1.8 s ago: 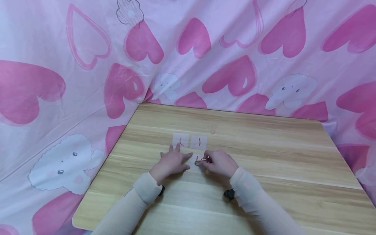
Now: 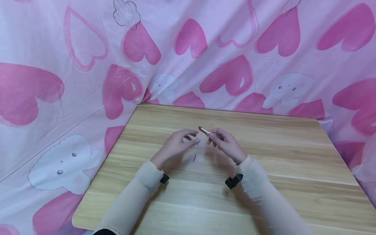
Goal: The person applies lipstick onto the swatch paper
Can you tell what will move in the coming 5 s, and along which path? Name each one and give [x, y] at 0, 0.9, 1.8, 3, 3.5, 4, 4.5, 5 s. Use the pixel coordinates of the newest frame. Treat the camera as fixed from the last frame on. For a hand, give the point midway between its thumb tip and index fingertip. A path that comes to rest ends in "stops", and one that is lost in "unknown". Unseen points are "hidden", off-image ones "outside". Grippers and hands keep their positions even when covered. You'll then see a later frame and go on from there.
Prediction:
left hand: [199, 137] [210, 125] stops
right hand: [209, 135] [207, 132] [208, 130] [208, 127] [209, 126] [208, 125] [208, 128] [207, 133]

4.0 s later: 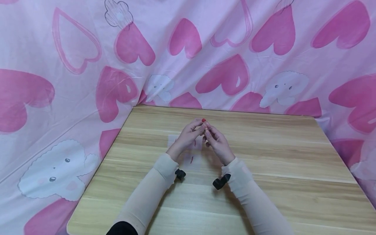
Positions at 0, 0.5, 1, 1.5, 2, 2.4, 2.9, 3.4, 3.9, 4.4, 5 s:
right hand: [205, 126] [204, 129] [203, 135] stops

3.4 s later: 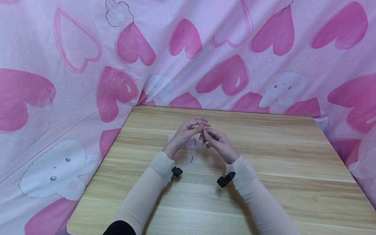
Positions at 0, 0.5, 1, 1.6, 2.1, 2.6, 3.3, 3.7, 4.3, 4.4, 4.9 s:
clear pink lipstick cap: hidden hidden hidden hidden hidden hidden hidden hidden [206, 119] [206, 116] [208, 111]
left hand: [208, 126] [207, 126] [207, 126] [207, 126] [205, 121] [205, 117] [211, 126] [211, 128] [209, 118] [208, 115] [210, 108]

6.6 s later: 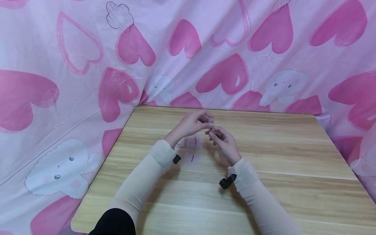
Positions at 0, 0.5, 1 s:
rose-gold lipstick tube: [211, 131] [211, 132] [207, 140]
clear pink lipstick cap: [211, 124] [211, 125] [208, 135]
left hand: [214, 122] [214, 124] [204, 127]
right hand: [209, 131] [209, 132] [206, 142]

